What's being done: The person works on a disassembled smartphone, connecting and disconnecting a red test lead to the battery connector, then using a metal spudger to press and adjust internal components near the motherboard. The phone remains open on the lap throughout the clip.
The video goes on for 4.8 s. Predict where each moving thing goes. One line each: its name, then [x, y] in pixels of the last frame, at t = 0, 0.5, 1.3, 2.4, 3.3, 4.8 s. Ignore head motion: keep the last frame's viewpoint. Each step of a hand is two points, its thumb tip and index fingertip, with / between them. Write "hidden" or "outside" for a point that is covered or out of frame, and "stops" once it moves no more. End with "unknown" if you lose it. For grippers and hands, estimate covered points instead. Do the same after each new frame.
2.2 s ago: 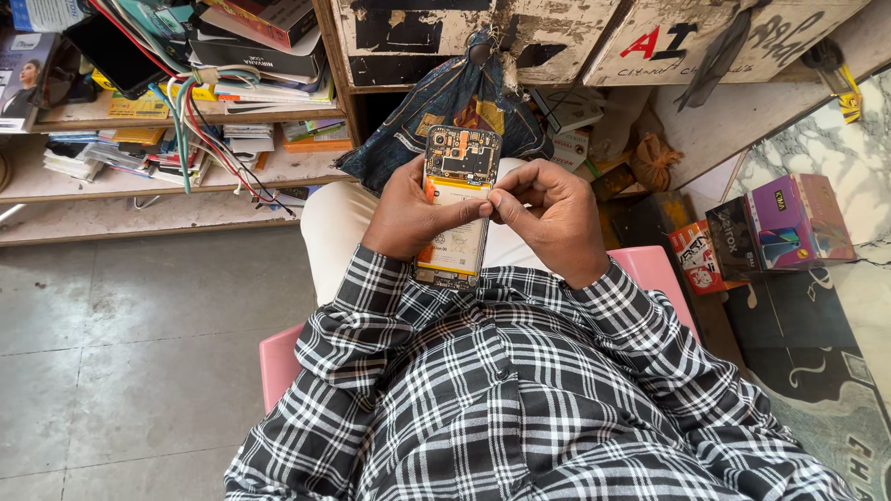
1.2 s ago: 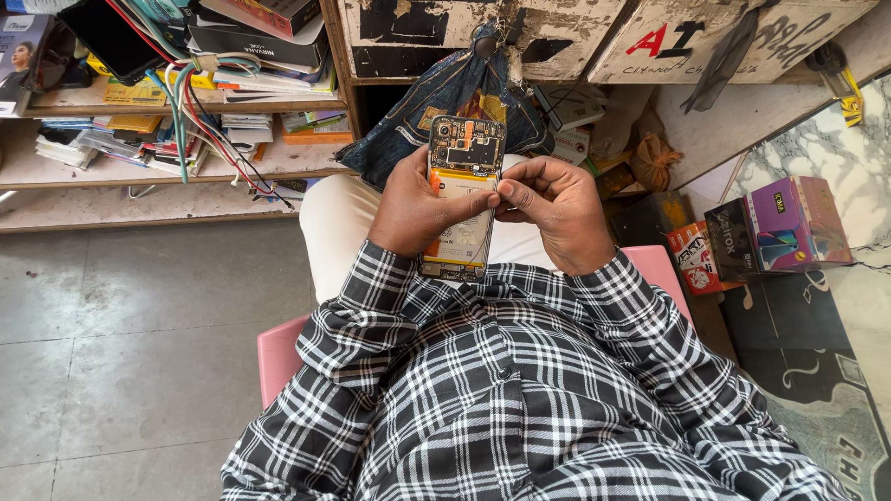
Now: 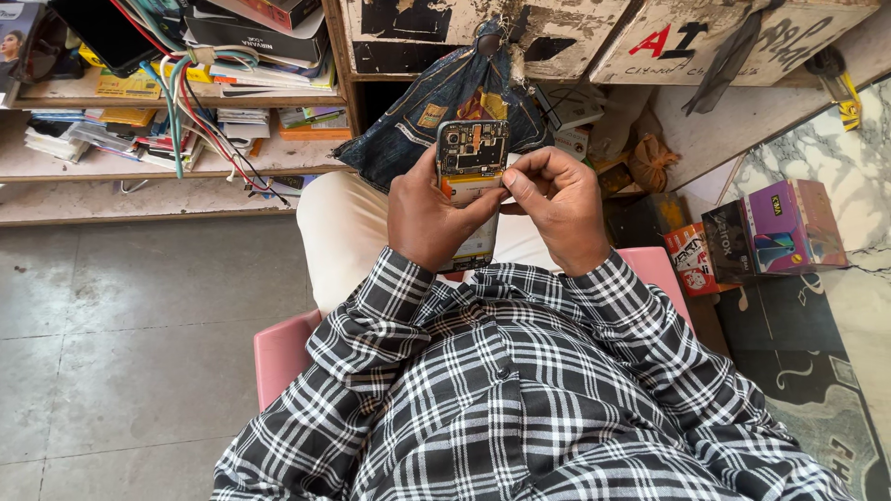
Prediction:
left hand: [506, 191]/[477, 151] [502, 192]/[478, 165] [497, 194]/[472, 168] [504, 202]/[473, 155] [503, 198]/[463, 150] [512, 208]/[472, 163]
right hand: [505, 167]/[502, 167] [518, 168]/[519, 170] [516, 177]/[519, 167] [515, 174]/[517, 166] [510, 182]/[509, 167] [518, 185]/[513, 167]

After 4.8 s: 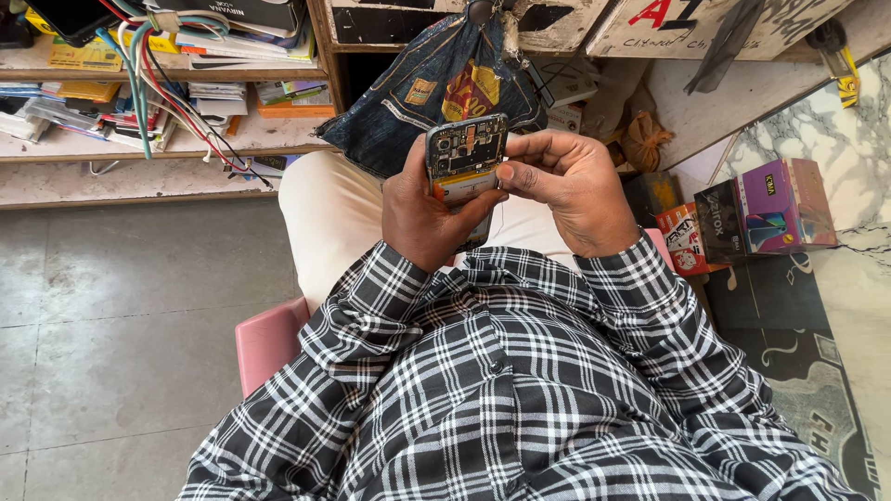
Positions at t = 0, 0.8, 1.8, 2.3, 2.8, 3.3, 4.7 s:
opened smartphone: [465, 181] [463, 182] [465, 182] [470, 185] [466, 187] [474, 186] [485, 185]
left hand: [505, 190]/[464, 143] [502, 194]/[467, 140] [505, 196]/[467, 137] [506, 200]/[472, 143] [506, 204]/[480, 147] [510, 204]/[482, 144] [520, 204]/[492, 142]
right hand: [512, 166]/[507, 147] [508, 169]/[505, 150] [512, 165]/[505, 152] [508, 167]/[506, 156] [510, 171]/[506, 158] [524, 160]/[514, 154] [528, 158]/[522, 151]

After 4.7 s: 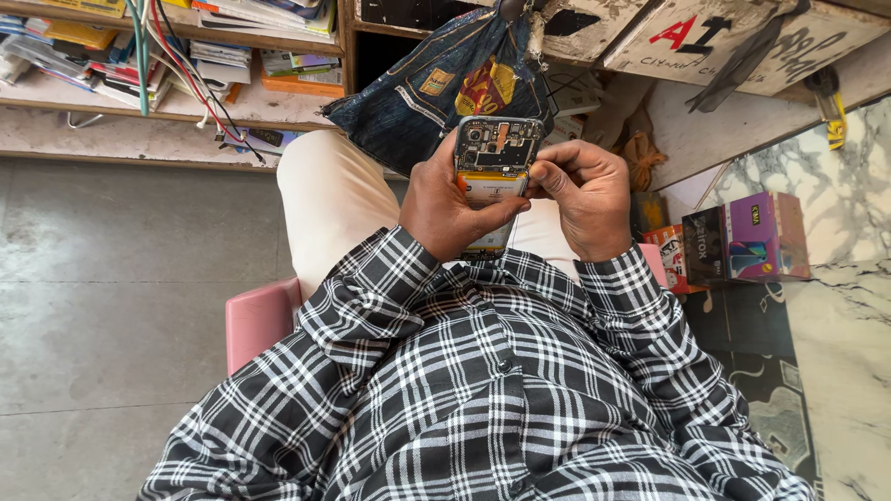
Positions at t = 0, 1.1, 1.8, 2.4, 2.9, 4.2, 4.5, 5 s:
opened smartphone: [491, 184] [503, 183] [494, 182] [503, 187] [506, 194] [458, 180] [463, 187] [466, 201]
left hand: [525, 206]/[503, 142] [533, 210]/[513, 145] [526, 207]/[507, 147] [529, 205]/[506, 154] [529, 215]/[514, 158] [456, 141]/[445, 121] [457, 151]/[447, 117] [452, 176]/[455, 165]
right hand: [538, 162]/[531, 154] [547, 170]/[547, 159] [537, 164]/[532, 158] [536, 172]/[535, 164] [533, 173]/[533, 166] [480, 198]/[475, 165] [485, 203]/[480, 173] [489, 214]/[480, 187]

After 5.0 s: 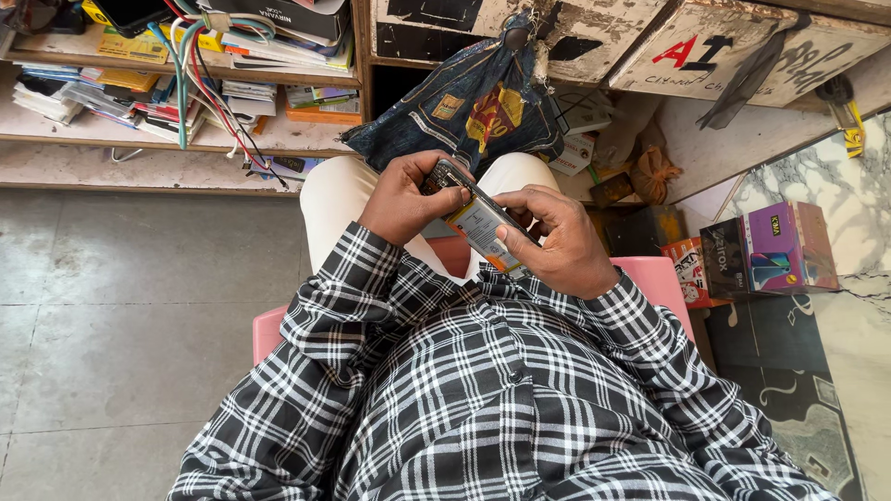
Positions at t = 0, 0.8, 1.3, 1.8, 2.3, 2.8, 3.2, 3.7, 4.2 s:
opened smartphone: [479, 218] [482, 220] [483, 227] [484, 200] [496, 213] [502, 216] [506, 220] [509, 224] [494, 222]
left hand: [464, 195]/[467, 184] [464, 193]/[469, 186] [467, 192]/[470, 184] [487, 176]/[484, 163] [518, 209]/[518, 195] [524, 220]/[527, 201] [525, 225]/[529, 210] [528, 229]/[530, 213] [518, 223]/[521, 203]
right hand: [501, 231]/[492, 204] [497, 231]/[492, 205] [496, 233]/[490, 207] [510, 201]/[499, 173] [541, 184]/[529, 173] [543, 197]/[540, 187] [540, 206]/[543, 187] [538, 214]/[548, 207] [527, 198]/[527, 188]

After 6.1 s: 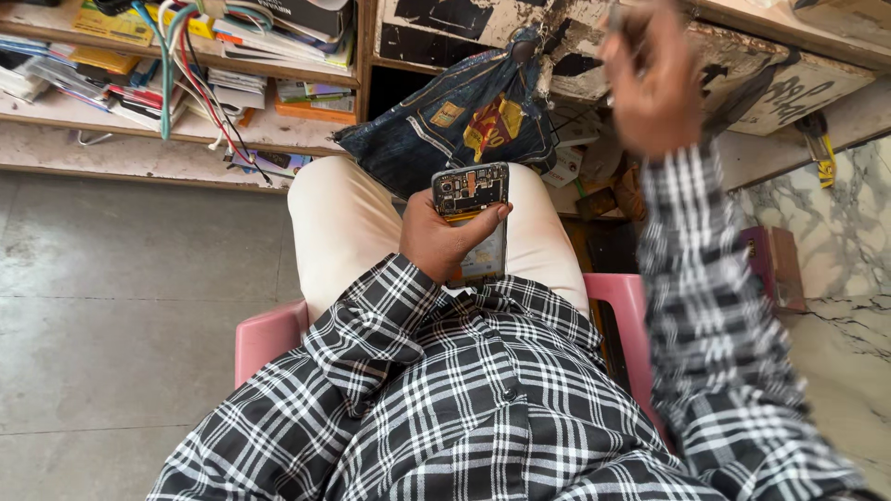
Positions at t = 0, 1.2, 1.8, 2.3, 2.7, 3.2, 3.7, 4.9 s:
metal tweezer-like spudger: hidden [585, 195] [585, 200] [584, 200] [582, 202] [589, 206] [607, 183] [604, 173]
left hand: [503, 211]/[502, 200] [505, 193]/[510, 186] [507, 195]/[510, 190] [506, 195]/[510, 190] [508, 198]/[507, 192] [512, 201]/[511, 192] [512, 211]/[513, 200] [506, 198]/[505, 186]
right hand: outside [543, 167]/[538, 161] [534, 180]/[539, 173] [530, 182]/[535, 175] [531, 184]/[533, 178] [544, 191]/[546, 184] [568, 178]/[545, 179] [620, 168]/[585, 158]

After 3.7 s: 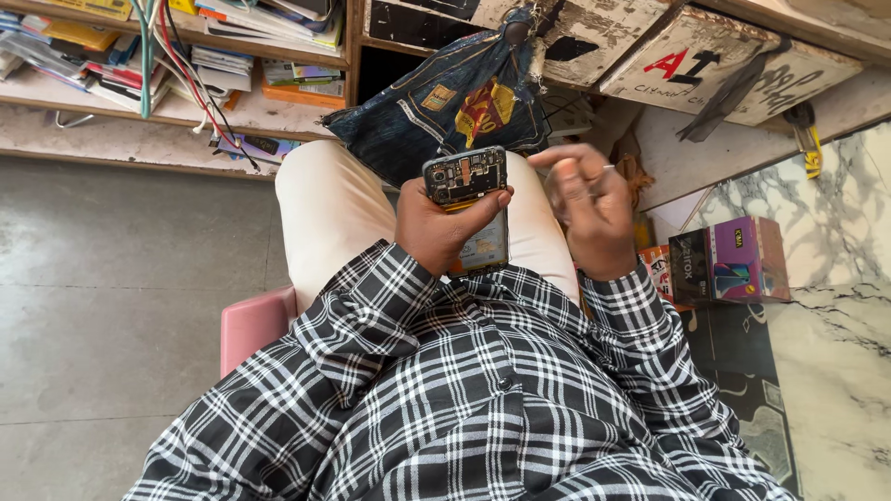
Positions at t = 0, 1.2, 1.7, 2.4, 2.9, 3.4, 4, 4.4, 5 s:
metal tweezer-like spudger: [599, 170] [596, 159] [552, 208] [542, 215] [541, 216] [544, 213] stops
left hand: [504, 198]/[505, 186] [498, 184]/[497, 173] [484, 178]/[485, 168] [484, 183]/[486, 172] stops
right hand: [560, 164]/[537, 166] [612, 155]/[578, 145] [512, 195]/[518, 178] [502, 197]/[512, 183] [501, 194]/[509, 185] [502, 194]/[507, 184] [507, 198]/[516, 188] stops

